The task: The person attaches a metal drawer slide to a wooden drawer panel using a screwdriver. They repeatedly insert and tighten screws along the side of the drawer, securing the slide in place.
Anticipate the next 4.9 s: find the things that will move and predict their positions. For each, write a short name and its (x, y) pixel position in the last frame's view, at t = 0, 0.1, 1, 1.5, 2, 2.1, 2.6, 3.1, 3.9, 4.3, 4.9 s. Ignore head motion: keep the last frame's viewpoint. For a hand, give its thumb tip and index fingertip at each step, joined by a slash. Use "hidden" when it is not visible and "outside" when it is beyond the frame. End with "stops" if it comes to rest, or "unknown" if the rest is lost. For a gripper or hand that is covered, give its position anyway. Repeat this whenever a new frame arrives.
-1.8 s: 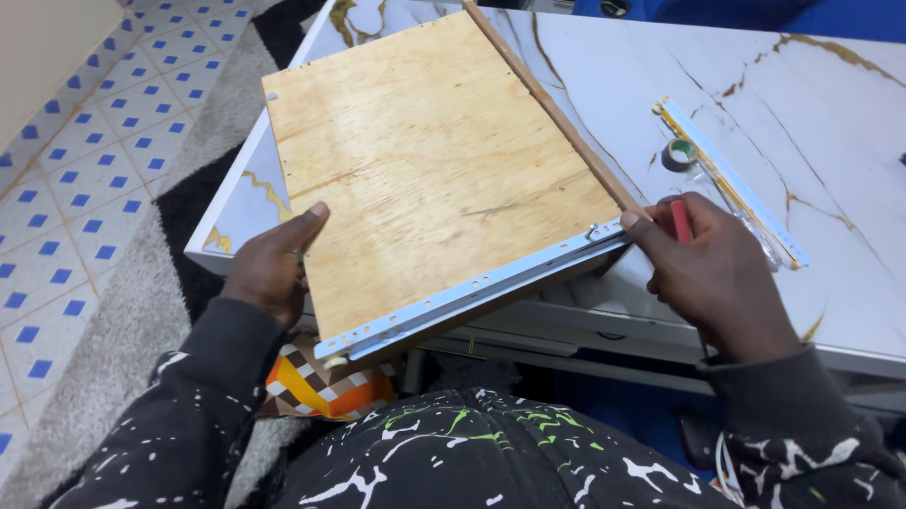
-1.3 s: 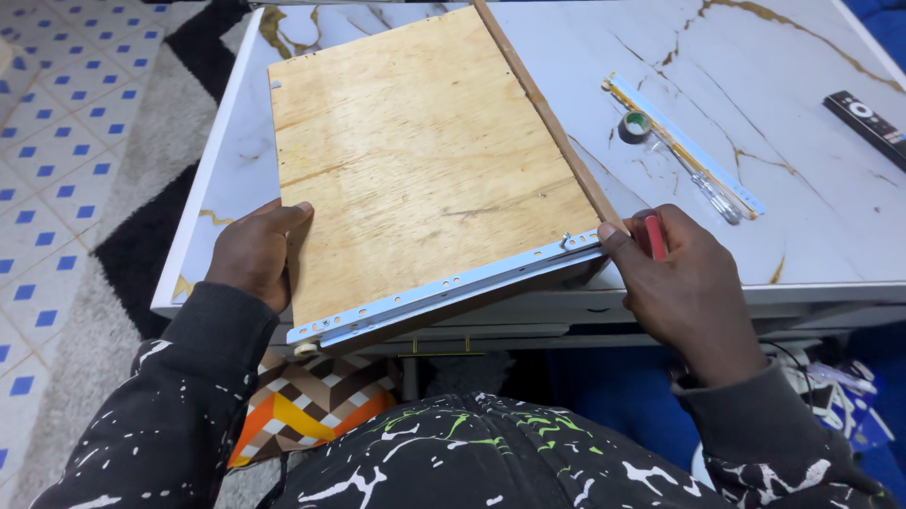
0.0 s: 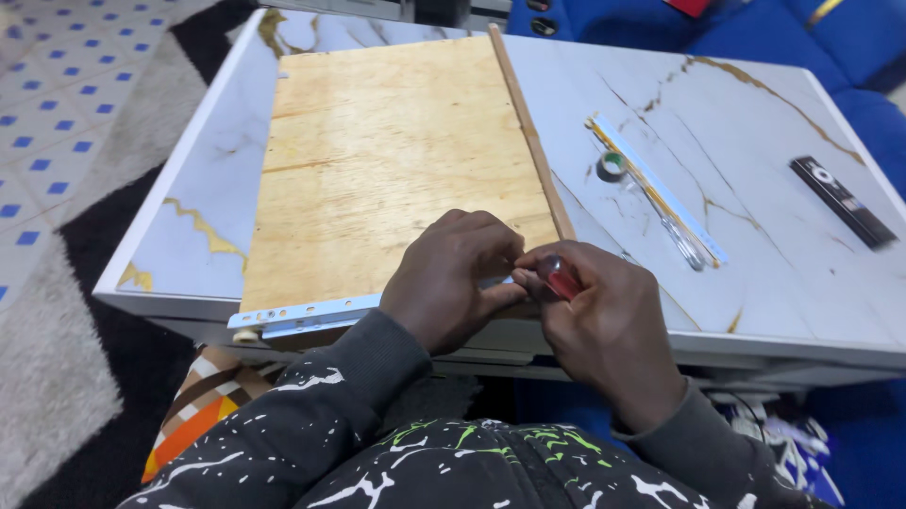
red-handled screwdriver: (562, 283) (564, 283) (650, 301) (675, 284) (651, 236) (651, 234) (699, 211) (635, 276) (614, 269) (596, 260) (591, 248)
left hand: (523, 294)/(512, 260) (529, 294)/(517, 258) (534, 286)/(526, 256) (534, 295)/(519, 268) (532, 294)/(517, 267) (532, 293)/(517, 265) (506, 310)/(509, 262) (493, 297)/(488, 254) (523, 295)/(514, 268) (526, 295)/(512, 263) (533, 297)/(515, 266)
right hand: (520, 279)/(527, 266) (526, 282)/(532, 269) (588, 261)/(589, 280) (636, 282)/(639, 283) (626, 244)/(636, 247) (630, 245)/(635, 247) (660, 221)/(659, 229) (567, 268)/(567, 264) (545, 277)/(553, 274) (529, 272)/(547, 284) (541, 285)/(564, 285)

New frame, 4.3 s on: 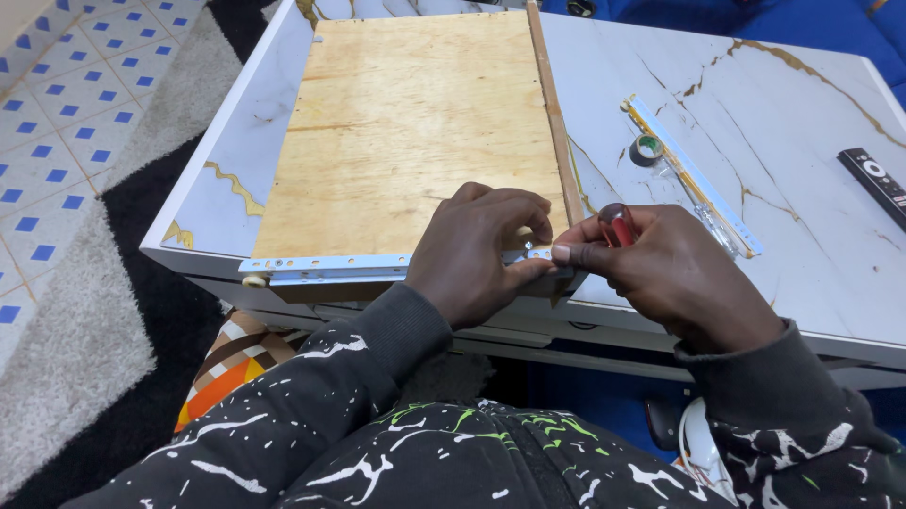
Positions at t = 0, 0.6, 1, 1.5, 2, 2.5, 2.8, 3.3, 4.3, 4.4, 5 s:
red-handled screwdriver: (621, 236) (618, 225) (610, 227) (607, 222) (634, 237) (642, 241) (637, 253) (720, 178) (710, 174) (708, 182) (702, 183)
small metal screw: (553, 250) (559, 255) (557, 257) hidden hidden hidden hidden hidden (552, 234) (552, 234) (554, 221)
left hand: (547, 268)/(536, 236) (555, 270)/(538, 238) (552, 267)/(539, 240) (553, 268)/(544, 226) (551, 266)/(548, 220) (560, 259)/(548, 249) (560, 261)/(549, 250) (556, 259)/(551, 251) (545, 217)/(541, 203) (543, 223)/(540, 215) (549, 217)/(540, 214)
right hand: (552, 245)/(569, 260) (564, 259)/(586, 261) (570, 256)/(580, 253) (574, 255)/(584, 252) (561, 247)/(579, 250) (558, 243)/(599, 235) (565, 241)/(595, 232) (786, 80)/(746, 107) (816, 63)/(769, 135) (805, 75)/(763, 137) (739, 67)/(724, 131)

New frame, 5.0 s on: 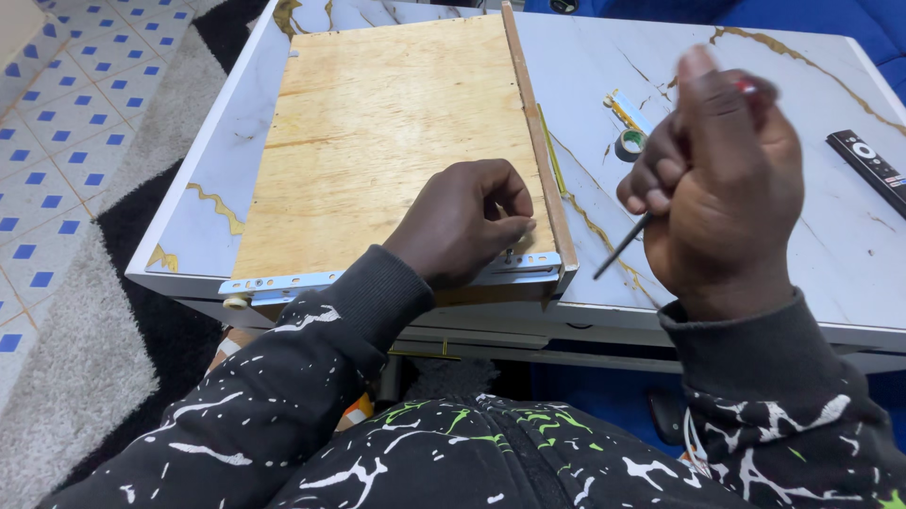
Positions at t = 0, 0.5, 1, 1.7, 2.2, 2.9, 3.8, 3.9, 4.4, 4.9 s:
red-handled screwdriver: (672, 184) (611, 209) (628, 223) (588, 219) (583, 209) (637, 224) (631, 157) (633, 157) (635, 156) (618, 159)
small metal screw: (532, 226) (530, 217) (558, 248) (546, 259) (543, 252) (544, 255) (544, 255) (544, 253) (544, 259) (553, 253)
left hand: (528, 223)/(519, 219) (517, 222)/(541, 207) (539, 275)/(532, 249) (544, 268)/(524, 259) (549, 264)/(525, 259) (546, 264)/(528, 260) (543, 266)/(526, 260) (543, 267)/(528, 261) (550, 279)/(533, 257) (550, 265)/(543, 256)
right hand: (698, 65)/(691, 130) (543, 221)/(553, 226) (558, 241)/(577, 243) (551, 248)/(561, 254) (550, 240)/(570, 253) (563, 193)/(576, 203) (782, 11)/(666, 108) (780, 35)/(664, 118) (773, 70)/(660, 119) (680, 24)/(624, 118)

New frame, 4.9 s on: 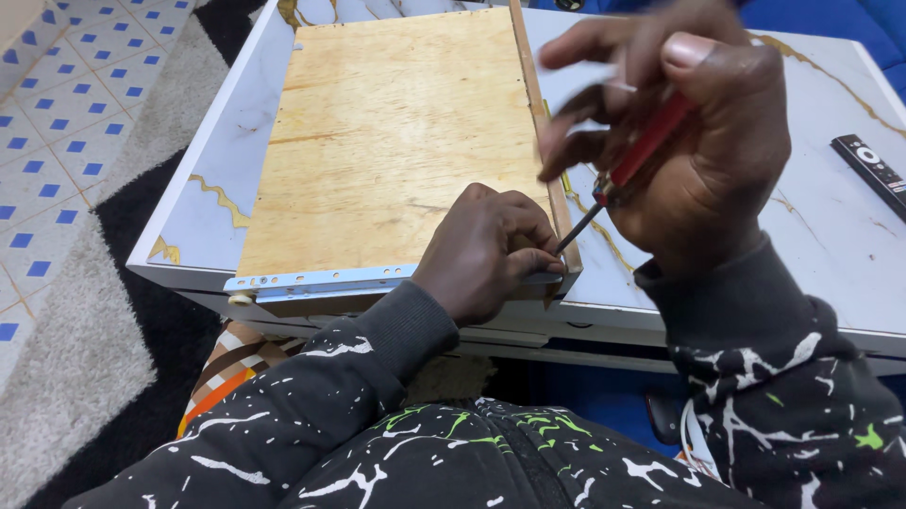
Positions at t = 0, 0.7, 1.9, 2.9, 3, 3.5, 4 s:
red-handled screwdriver: (630, 163) (605, 157) (606, 144) (621, 152) (623, 151) (604, 141) (623, 152)
right hand: (699, 28)/(637, 122) (682, 5)/(628, 111) outside/(628, 78) outside/(651, 102) outside/(651, 102) outside/(620, 90) outside/(641, 100)

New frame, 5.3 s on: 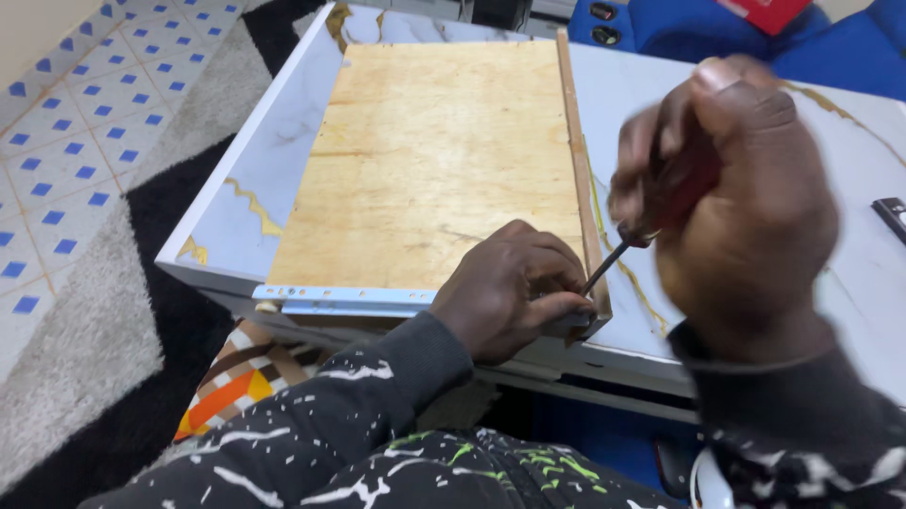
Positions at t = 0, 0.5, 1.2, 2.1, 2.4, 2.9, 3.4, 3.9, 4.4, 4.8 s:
red-handled screwdriver: (654, 212) (653, 202) (680, 240) (741, 233) (744, 262) (736, 259) (664, 297) (663, 302) (668, 330) (662, 332)
small metal screw: hidden hidden (577, 304) (576, 293) hidden hidden hidden (574, 261) (581, 300) (572, 302)
left hand: (586, 305)/(572, 293) (580, 307)/(573, 290) (575, 328)/(561, 294) (571, 293)/(564, 286) (527, 231)/(528, 219) (536, 236)/(536, 220) (568, 267)/(559, 222) (539, 258)/(551, 234) (567, 317)/(553, 289) (565, 315)/(551, 288)
right hand: (751, 40)/(675, 149) (690, 63)/(691, 156) (767, 91)/(736, 189) outside/(822, 192) (873, 174)/(809, 216) (773, 207)/(755, 234) (583, 263)/(584, 270) (583, 272)/(588, 266) (587, 293)/(592, 299) (578, 296)/(584, 304)

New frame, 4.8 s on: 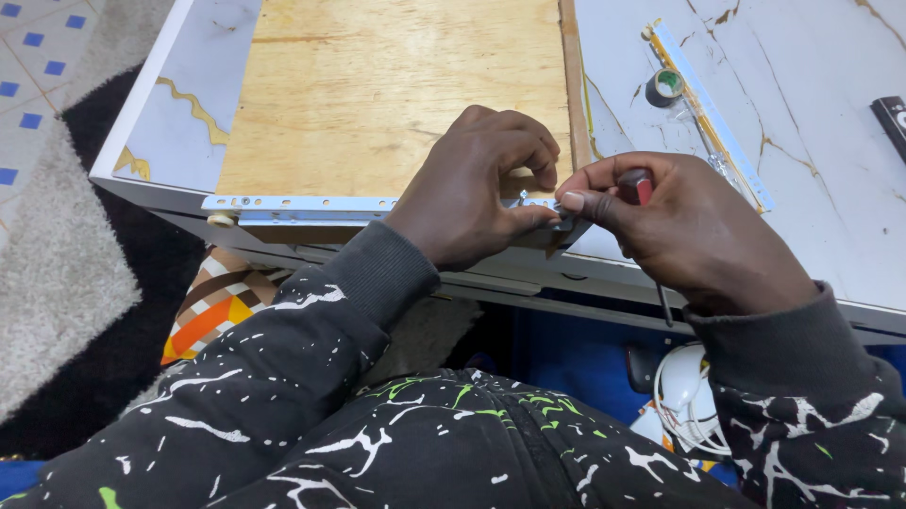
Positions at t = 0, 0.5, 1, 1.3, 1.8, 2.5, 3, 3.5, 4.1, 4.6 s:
red-handled screwdriver: (651, 233) (635, 193) (626, 183) (656, 225) (653, 222) (652, 239) (734, 140) (719, 106) (685, 103) (690, 104)
left hand: (550, 219)/(536, 189) (552, 221)/(537, 189) (559, 214)/(534, 185) (562, 220)/(529, 188) (554, 225)/(531, 194) (558, 212)/(547, 200) stops
right hand: (565, 198)/(571, 209) (558, 194)/(580, 200) (555, 191)/(573, 206) (566, 199)/(577, 210) (559, 194)/(569, 213) (567, 196)/(595, 200) (745, 66)/(732, 79) outside/(806, 57) outside/(770, 51) outside/(756, 43)

